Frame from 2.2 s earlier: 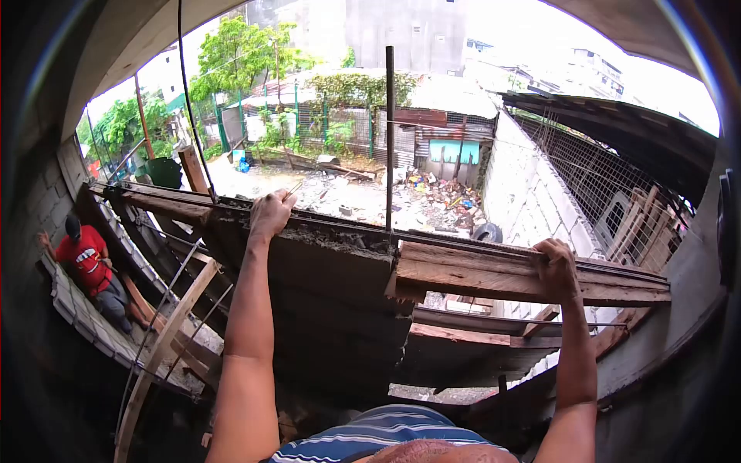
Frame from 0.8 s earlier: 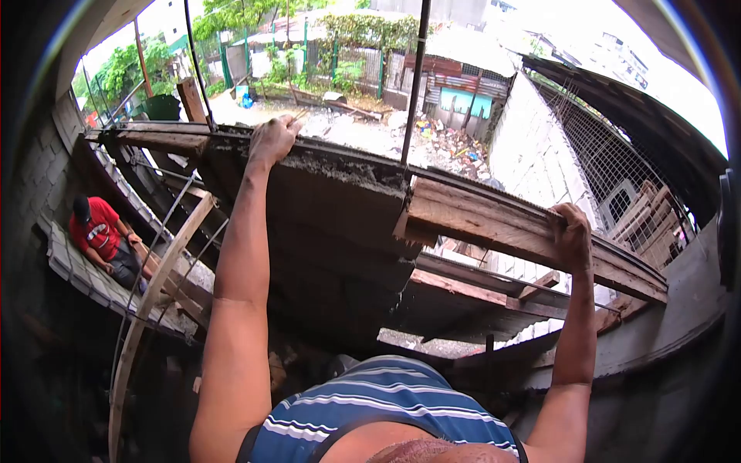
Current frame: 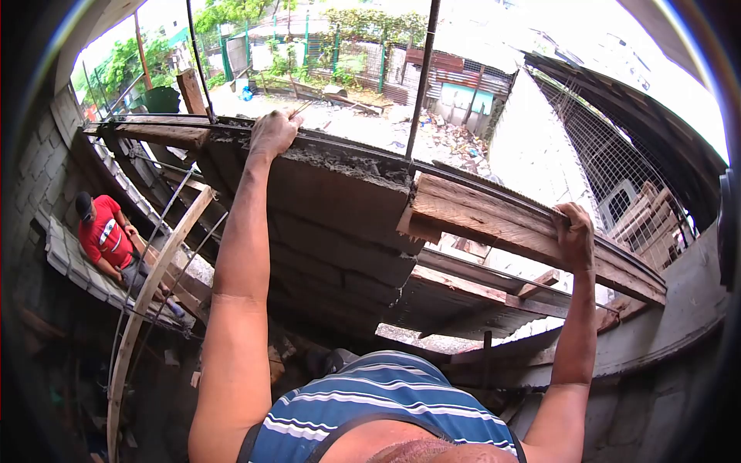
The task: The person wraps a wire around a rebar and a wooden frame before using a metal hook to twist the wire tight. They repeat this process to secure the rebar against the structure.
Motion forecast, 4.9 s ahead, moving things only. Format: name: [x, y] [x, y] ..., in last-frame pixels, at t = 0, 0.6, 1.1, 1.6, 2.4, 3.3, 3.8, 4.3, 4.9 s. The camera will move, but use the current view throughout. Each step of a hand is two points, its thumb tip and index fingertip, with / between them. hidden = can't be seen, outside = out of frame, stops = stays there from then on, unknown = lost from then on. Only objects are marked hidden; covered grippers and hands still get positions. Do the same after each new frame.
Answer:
bent metal hook bar: [512, 193] [518, 203] [445, 187] [444, 326] [370, 323] [461, 370] [507, 358] [505, 322] [437, 348]
left hand: [303, 112]/[296, 108] [303, 111]/[295, 109] [298, 111]/[293, 109] [302, 111]/[292, 106] [301, 114]/[295, 116] [288, 110]/[288, 113] [284, 108]/[283, 110] [287, 129]/[285, 135] [307, 113]/[301, 107]
right hand: [556, 213]/[558, 209] [560, 218]/[565, 215] [511, 218]/[517, 215] [490, 332]/[493, 334] [401, 325]/[412, 321] [478, 367]/[484, 377] [513, 373]/[510, 381] [516, 342]/[510, 354] [460, 354]/[466, 358]

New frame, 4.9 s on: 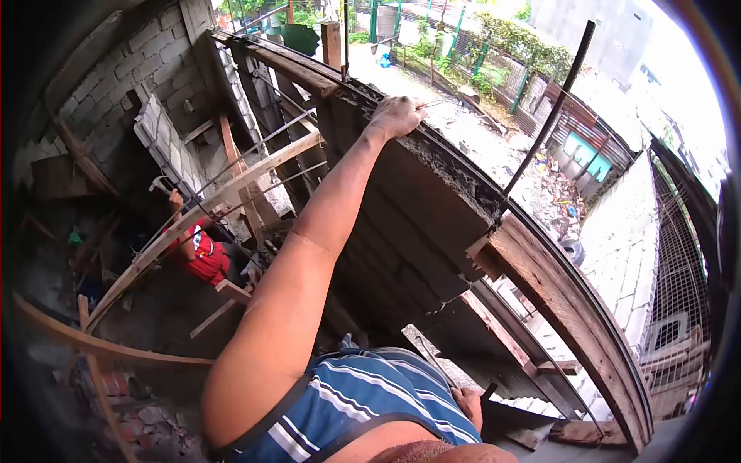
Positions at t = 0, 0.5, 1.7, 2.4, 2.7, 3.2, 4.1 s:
bent metal hook bar: [440, 370] [437, 366] [444, 338] [623, 298] [605, 285] [601, 282] hidden
short thin tie wire: [431, 104] [428, 104] [425, 106] [362, 164] hidden hidden [166, 194]
left hand: [428, 108]/[426, 101] [427, 107]/[424, 101] [429, 110]/[424, 102] [362, 174]/[362, 161] [324, 267]/[325, 267] [268, 292]/[266, 288] [164, 192]/[160, 188]
right hand: [454, 387]/[457, 393] [456, 378]/[452, 390] [467, 376]/[468, 377] [609, 368]/[612, 373] [610, 357]/[618, 366] [619, 346]/[626, 350] [607, 311]/[615, 334]

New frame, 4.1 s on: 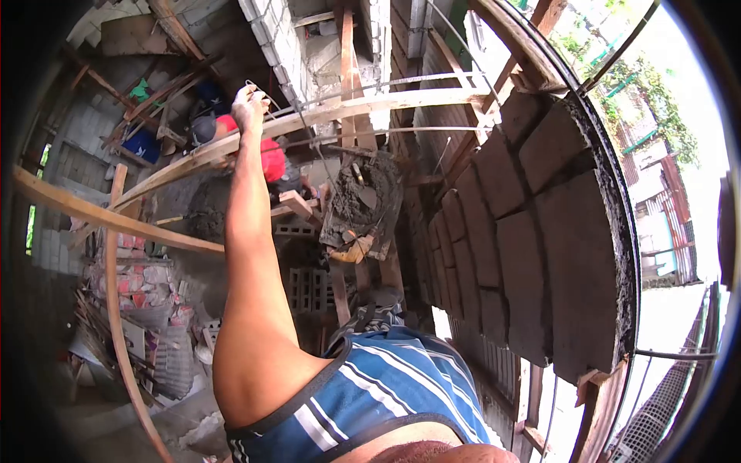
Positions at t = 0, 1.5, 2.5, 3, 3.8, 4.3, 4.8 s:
bent metal hook bar: hidden [630, 415] [626, 442] [614, 445] stops
left hand: [260, 89]/[256, 83] [277, 109]/[250, 98] [638, 218]/[632, 198] [634, 210]/[628, 195] [638, 215]/[631, 202] [636, 207]/[632, 192] [636, 202]/[630, 188]
right hand: [602, 456]/outside [607, 457]/outside [611, 461]/[608, 462] [606, 459]/[611, 454] outside/[605, 462] stops

